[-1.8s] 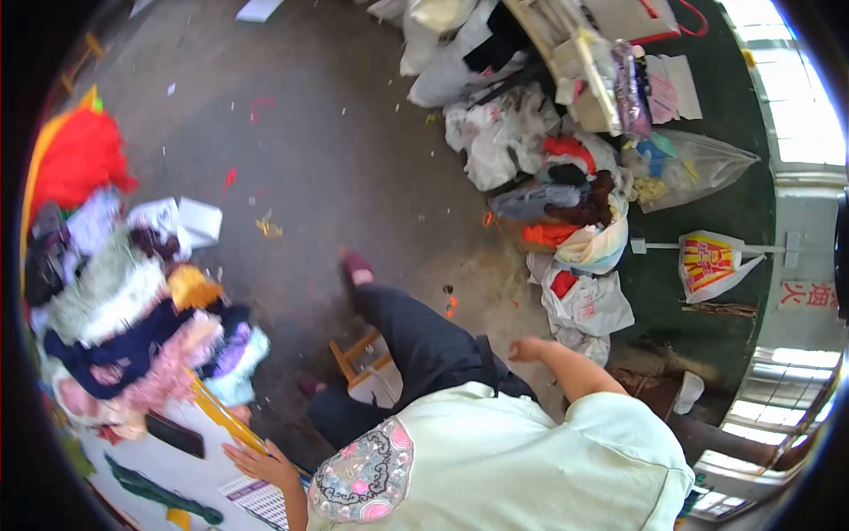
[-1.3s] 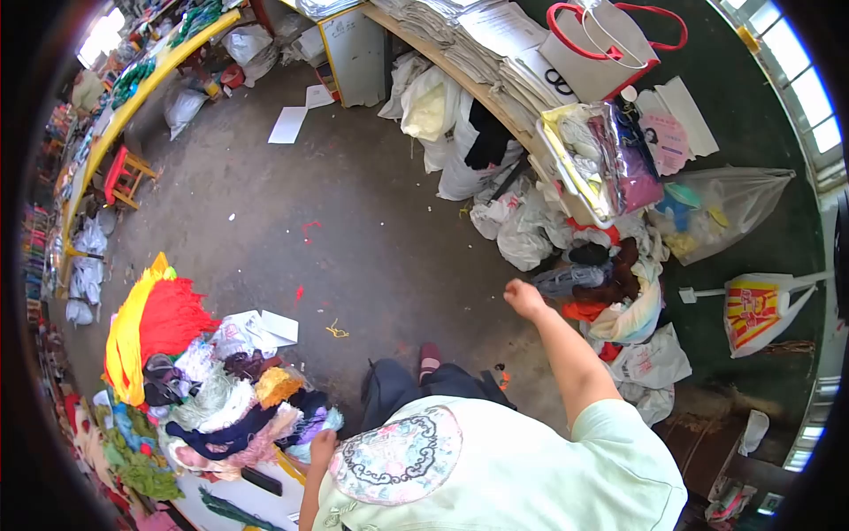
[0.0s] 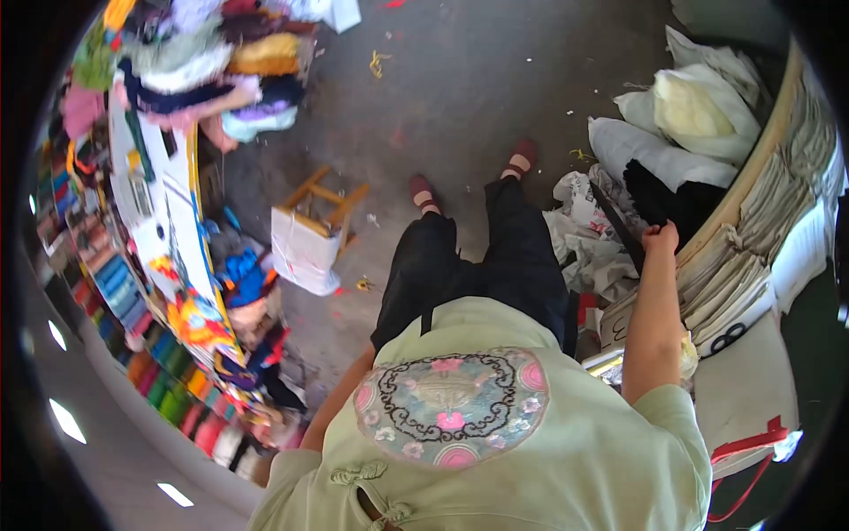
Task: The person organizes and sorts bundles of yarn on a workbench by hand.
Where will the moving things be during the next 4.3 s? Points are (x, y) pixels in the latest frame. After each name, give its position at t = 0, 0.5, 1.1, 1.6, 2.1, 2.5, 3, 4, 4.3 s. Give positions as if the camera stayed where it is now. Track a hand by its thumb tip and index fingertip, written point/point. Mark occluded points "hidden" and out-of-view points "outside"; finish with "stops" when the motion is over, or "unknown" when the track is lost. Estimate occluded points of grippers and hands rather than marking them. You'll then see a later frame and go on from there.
black yarn skein: (667, 206) (400, 239) (293, 361) (398, 364) (372, 377) (360, 366) (356, 358) (328, 362) (288, 378)
wooden stool with white cushion: (313, 239) (313, 239) (313, 239) (313, 239) (315, 249) (319, 266) (366, 277) (424, 276) (335, 357)
left hand: (386, 325)/(390, 328) (338, 311)/(342, 303) (296, 370)/(300, 360) (406, 376)/(412, 374) (377, 388)/(384, 385) (369, 382)/(373, 379) (363, 378)/(364, 372) (336, 375)/(335, 373) (293, 384)/(294, 379)
right hand: (667, 219)/(664, 222) (419, 272)/(418, 256) (319, 323)/(317, 314) (308, 234)/(302, 225) (289, 256)/(287, 251) (303, 278)/(307, 270) (366, 302)/(374, 298) (430, 284)/(433, 273) (316, 355)/(310, 346)

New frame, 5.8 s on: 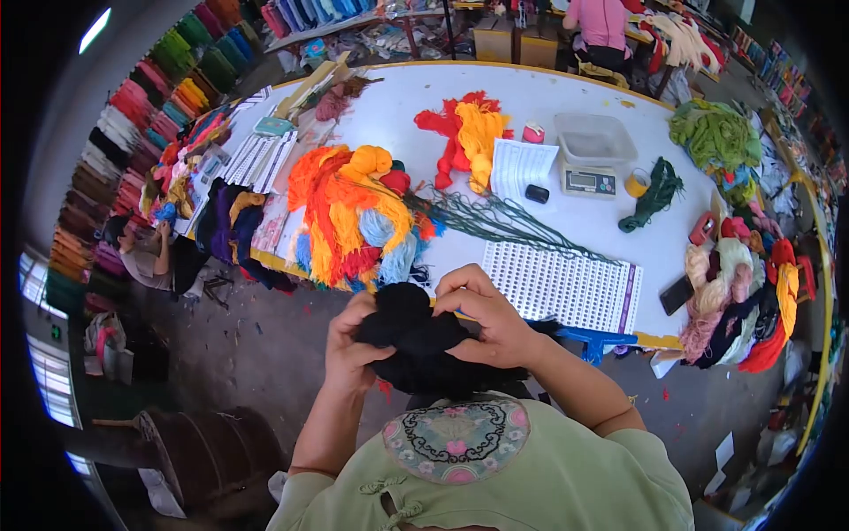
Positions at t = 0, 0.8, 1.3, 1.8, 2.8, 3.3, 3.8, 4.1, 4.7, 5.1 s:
black yarn skein: (418, 339) (337, 315) (304, 302) (276, 224) (361, 226) (390, 193) (360, 224) (352, 229) (344, 228) (343, 233)
loose dark green yarn strands: (511, 223) (511, 223) (511, 223) (502, 220) (486, 214) (501, 218) stops
left hand: (393, 354)/(385, 324) (310, 307)/(316, 272) (320, 295)/(335, 268) (238, 337)/(290, 346) (348, 233)/(362, 243) (400, 179)/(430, 179) (385, 216)/(404, 212) (379, 221)/(396, 219) (358, 212)/(386, 214) (358, 217)/(392, 217)
right hand: (451, 349)/(439, 313) (370, 330)/(366, 298) (333, 298)/(316, 227) (254, 202)/(248, 136) (493, 223)/(500, 209) (422, 201)/(423, 199) (402, 217)/(402, 222) (404, 223)/(402, 225) (411, 217)/(406, 225) (393, 234)/(392, 229)

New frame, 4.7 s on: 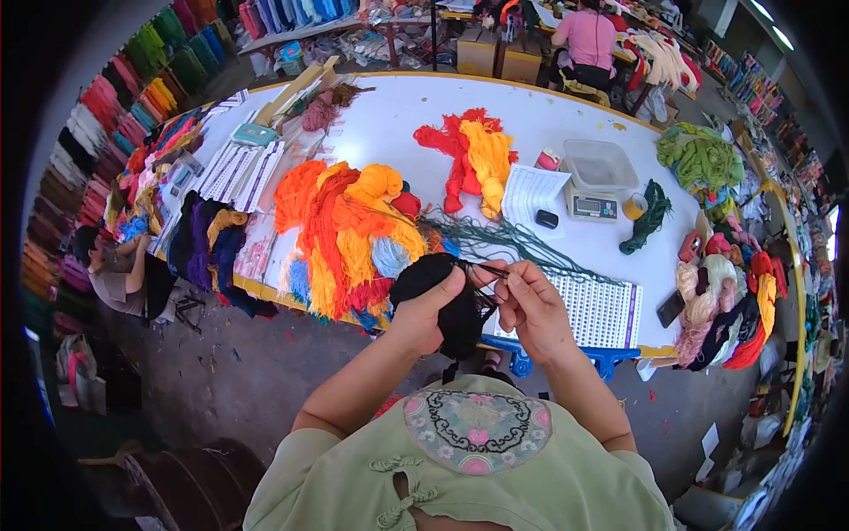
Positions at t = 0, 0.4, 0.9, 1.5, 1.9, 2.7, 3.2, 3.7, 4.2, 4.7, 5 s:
black yarn skein: (438, 289) (436, 295) (424, 285) (366, 278) (447, 277) (461, 265) (469, 272) (432, 233) (473, 220) (435, 261) (432, 280)
small bunch of black yarn strands: (488, 269) (484, 285) (484, 297) (630, 337) (572, 292) (558, 298) (557, 298) (446, 253) (436, 234) stops
left hand: (461, 271)/(489, 272) (463, 278)/(494, 275) (450, 267)/(469, 281) (324, 225)/(332, 223) (499, 262)/(498, 268) (492, 257)/(492, 264) (514, 271)/(514, 279) (417, 195)/(419, 197) (470, 204)/(480, 202) (467, 254)/(476, 248) (445, 259)/(467, 256)
right hand: (515, 275)/(505, 283) (492, 293)/(486, 286) (499, 312)/(490, 318) (689, 317)/(688, 316) (516, 266)/(517, 265) (514, 267)/(512, 262) (517, 269)/(512, 261) (514, 260)/(513, 263) (501, 242)/(502, 230) (487, 254)/(483, 256) (485, 264)/(478, 263)

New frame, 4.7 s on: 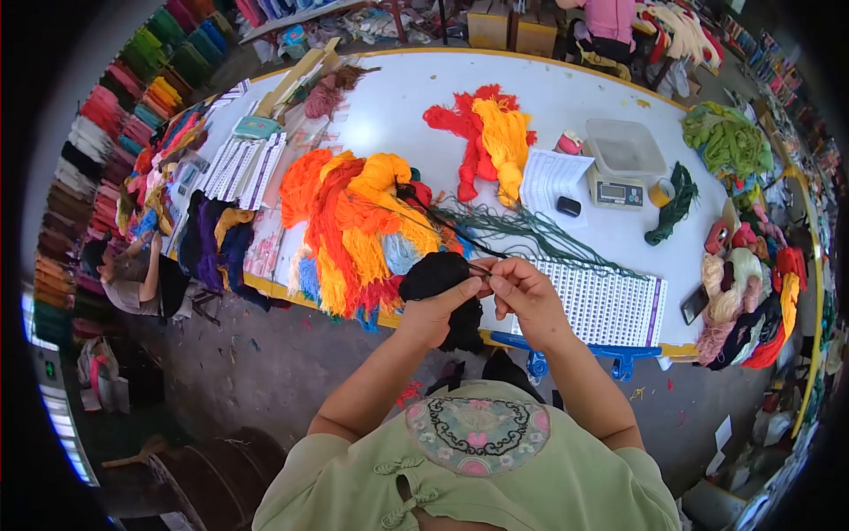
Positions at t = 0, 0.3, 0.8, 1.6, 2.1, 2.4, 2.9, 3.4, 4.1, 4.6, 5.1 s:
black yarn skein: (438, 284) (432, 313) (432, 324) (441, 323) (444, 317) (443, 311) (385, 281) (464, 274) (477, 269) (486, 257) (484, 252)
small bunch of black yarn strands: hidden (473, 278) (481, 294) (493, 290) (496, 285) (525, 293) (636, 336) (598, 281) (599, 279) (599, 275) (533, 253)
left hand: (474, 277)/(486, 267) (447, 290)/(473, 283) (448, 302)/(482, 293) (463, 298)/(491, 286) (468, 293)/(490, 290) (428, 267)/(444, 273) (344, 232)/(356, 226) (529, 260)/(528, 264) (526, 263)/(522, 271) (531, 250)/(532, 258) (516, 251)/(514, 261)
right hand: (498, 276)/(493, 278) (494, 292)/(486, 289) (488, 309)/(481, 300) (486, 310)/(482, 298) (499, 299)/(489, 287) (573, 285)/(571, 280) (707, 312)/(706, 309) (541, 261)/(542, 259) stops

